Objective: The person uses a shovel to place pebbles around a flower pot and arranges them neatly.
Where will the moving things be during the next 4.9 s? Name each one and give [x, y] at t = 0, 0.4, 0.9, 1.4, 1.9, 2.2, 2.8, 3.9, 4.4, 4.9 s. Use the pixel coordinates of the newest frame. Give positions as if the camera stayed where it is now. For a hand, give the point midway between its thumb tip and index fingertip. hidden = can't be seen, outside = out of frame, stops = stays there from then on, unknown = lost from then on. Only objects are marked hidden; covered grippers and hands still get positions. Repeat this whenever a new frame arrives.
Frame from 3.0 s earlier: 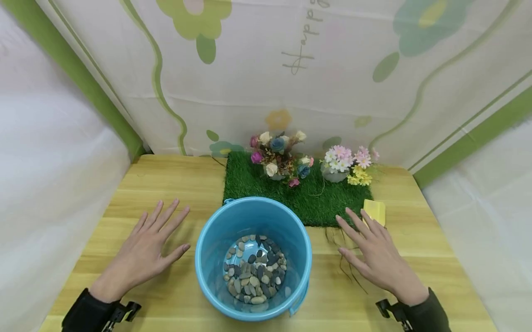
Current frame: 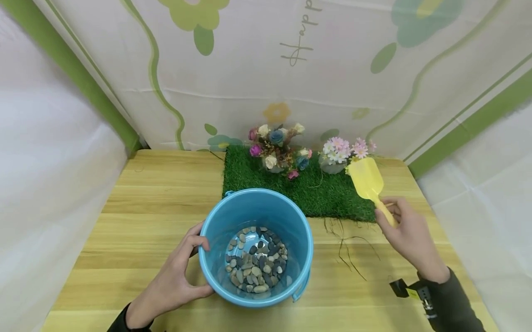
yellow plastic shovel: [372, 191] [349, 178] [303, 189] [267, 209] [263, 220] [263, 225] [263, 227] [265, 235] stops
right hand: [381, 209] [364, 196] [323, 203] [285, 215] [279, 216] [272, 214] [263, 215] [268, 224] stops

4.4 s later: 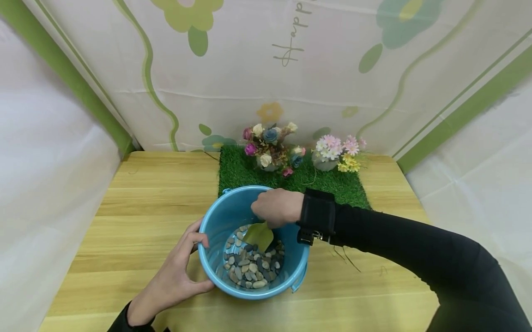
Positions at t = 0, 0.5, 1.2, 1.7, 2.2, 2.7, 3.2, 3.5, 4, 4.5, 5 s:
yellow plastic shovel: [262, 232] [261, 233] [260, 235] [260, 235] [254, 238] [250, 241] [251, 244] [250, 246] [251, 247] [252, 247] [254, 245]
right hand: [266, 221] [265, 223] [268, 227] [267, 229] [264, 233] [261, 240] [261, 243] [260, 244] [260, 244] [261, 244] [267, 238]

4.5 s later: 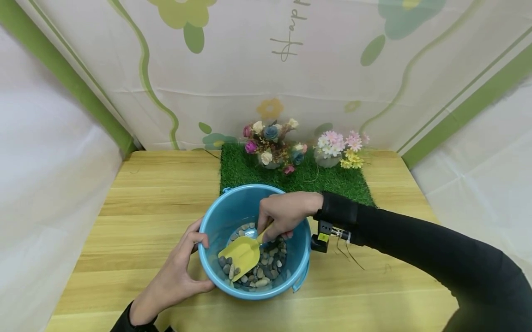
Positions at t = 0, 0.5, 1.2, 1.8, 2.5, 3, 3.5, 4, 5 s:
yellow plastic shovel: [252, 247] [254, 245] [259, 244] [265, 237] [288, 212] [321, 182] [349, 181] [363, 189] [370, 190]
scoop of grey and beige pebbles: [228, 267] [227, 266] [229, 266] [235, 255] [256, 221] [292, 181] [323, 175] [341, 179] [349, 183]
right hand: [261, 243] [267, 238] [272, 236] [283, 228] [310, 207] [345, 182] [370, 186] [384, 194] [386, 195]

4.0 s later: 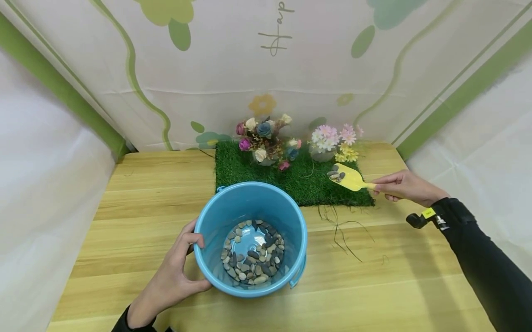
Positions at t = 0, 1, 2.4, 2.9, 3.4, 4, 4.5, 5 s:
yellow plastic shovel: [358, 183] [365, 184] [368, 172] [341, 170] [304, 177] [264, 205] [250, 216] [247, 220]
right hand: [379, 187] [382, 188] [390, 174] [368, 172] [328, 176] [281, 198] [261, 209] [253, 204]

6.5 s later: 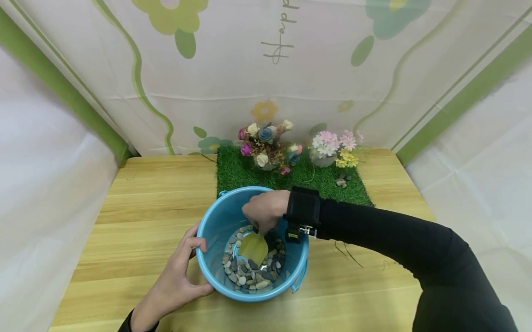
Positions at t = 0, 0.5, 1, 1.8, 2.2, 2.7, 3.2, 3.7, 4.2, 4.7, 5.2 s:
yellow plastic shovel: [255, 241] [255, 242] [254, 243] [251, 244] [251, 243] [252, 247] [252, 250] [250, 251] [249, 250] [249, 249] [251, 246]
scoop of dark grey pebbles: hidden hidden hidden hidden hidden [241, 264] [240, 268] [234, 273] [233, 274] stops
right hand: [263, 233] [264, 233] [263, 234] [262, 239] [263, 238] [265, 243] [265, 246] [260, 247] [258, 244] [259, 240] [264, 236]

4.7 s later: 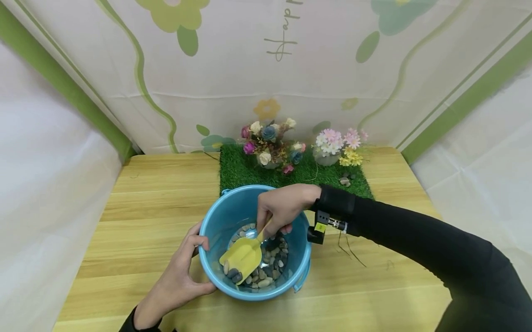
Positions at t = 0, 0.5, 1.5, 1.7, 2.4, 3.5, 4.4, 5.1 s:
yellow plastic shovel: [251, 248] [253, 245] [255, 245] [256, 245] [271, 221] [335, 178] [361, 183] [362, 180]
scoop of dark grey pebbles: [234, 274] [232, 272] [232, 272] [233, 271] [245, 243] [312, 177] [338, 181] [337, 181]
right hand: [262, 239] [266, 236] [271, 233] [274, 231] [293, 210] [360, 180] [379, 187] [377, 182]

